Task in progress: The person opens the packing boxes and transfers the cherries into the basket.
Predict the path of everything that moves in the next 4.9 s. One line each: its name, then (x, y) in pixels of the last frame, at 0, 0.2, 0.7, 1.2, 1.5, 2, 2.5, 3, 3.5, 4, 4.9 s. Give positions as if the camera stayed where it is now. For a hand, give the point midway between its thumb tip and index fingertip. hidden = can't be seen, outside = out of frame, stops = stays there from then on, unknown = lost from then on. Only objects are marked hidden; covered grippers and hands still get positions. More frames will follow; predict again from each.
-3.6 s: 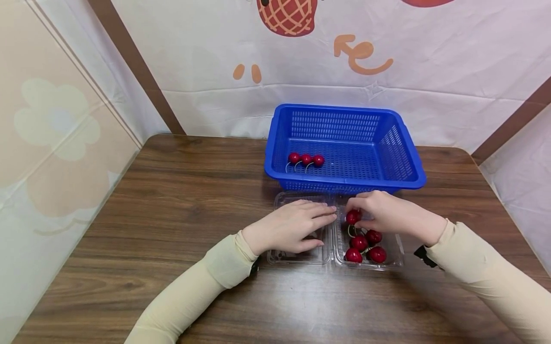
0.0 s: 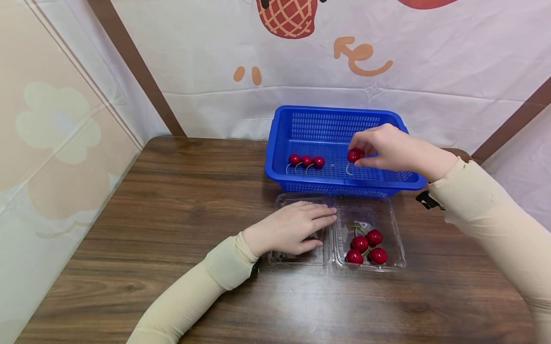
red cherry: (356, 155) (353, 151) (347, 145) (340, 143) (339, 140) (336, 140) (334, 140) (333, 140) (331, 144) (332, 148) (332, 157)
right hand: (342, 160) (340, 156) (333, 150) (327, 146) (326, 144) (323, 144) (322, 143) (321, 143) (319, 147) (321, 150) (320, 158)

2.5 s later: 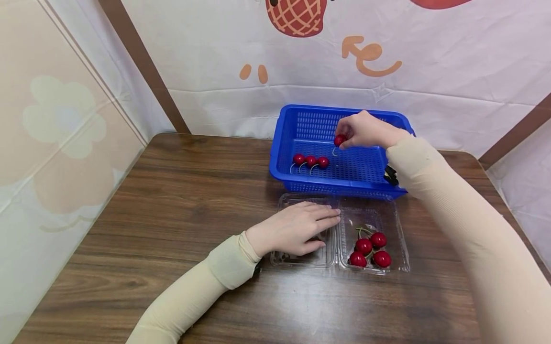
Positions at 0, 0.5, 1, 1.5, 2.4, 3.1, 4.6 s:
red cherry: (340, 140) (338, 141) (336, 144) (338, 148) (337, 157) (335, 162) (334, 161)
right hand: (328, 143) (326, 143) (324, 147) (326, 150) (325, 158) stops

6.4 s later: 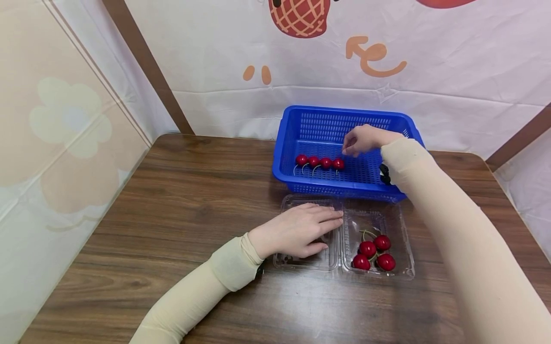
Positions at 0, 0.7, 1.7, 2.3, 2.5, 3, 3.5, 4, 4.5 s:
right hand: (333, 153) (342, 145) (355, 143) (366, 153) (369, 156) (372, 171) (374, 187) (377, 200) (376, 210)

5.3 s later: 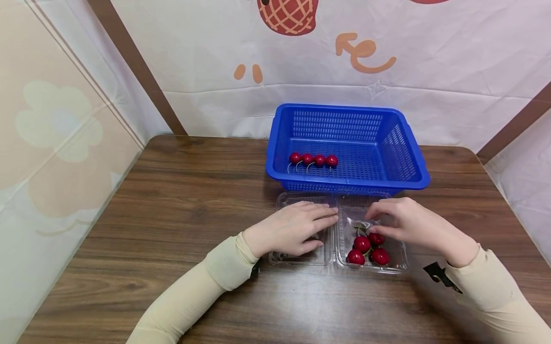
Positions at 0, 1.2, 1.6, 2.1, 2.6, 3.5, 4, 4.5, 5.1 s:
red cherry: (362, 244) (362, 244) (359, 242) (357, 242) (356, 241) (359, 239) (367, 232) (372, 227) (375, 212)
right hand: (357, 226) (349, 242) (348, 245) (345, 244) (344, 243) (346, 239) (354, 233) (359, 229) (364, 214)

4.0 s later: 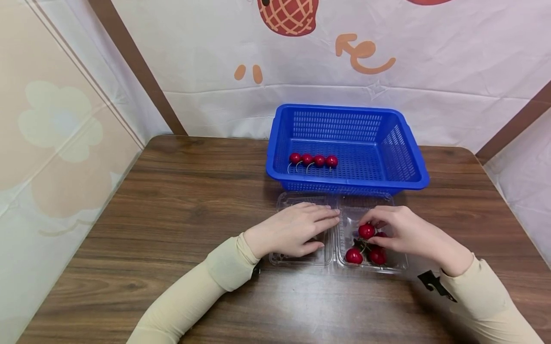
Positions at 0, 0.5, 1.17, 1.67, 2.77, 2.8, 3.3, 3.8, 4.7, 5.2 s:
red cherry: (367, 231) (372, 226) (375, 211) (373, 196) (364, 172) (364, 172) (364, 164) (363, 155) (359, 140) (354, 136)
right hand: (354, 232) (359, 228) (364, 214) (360, 199) (351, 175) (351, 174) (352, 167) (350, 159) (347, 144) (342, 139)

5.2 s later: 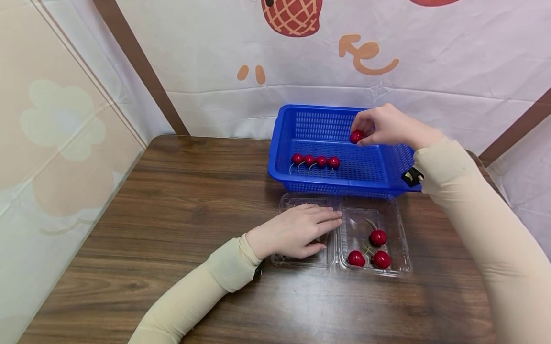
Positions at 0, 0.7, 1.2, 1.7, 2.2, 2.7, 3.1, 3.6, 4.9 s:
red cherry: (356, 137) (353, 138) (351, 138) (349, 142) (347, 146) (346, 152) (345, 157) (346, 160) (347, 162)
right hand: (345, 140) (341, 141) (340, 142) (337, 144) (335, 148) (335, 154) (335, 158) (335, 161) (334, 163)

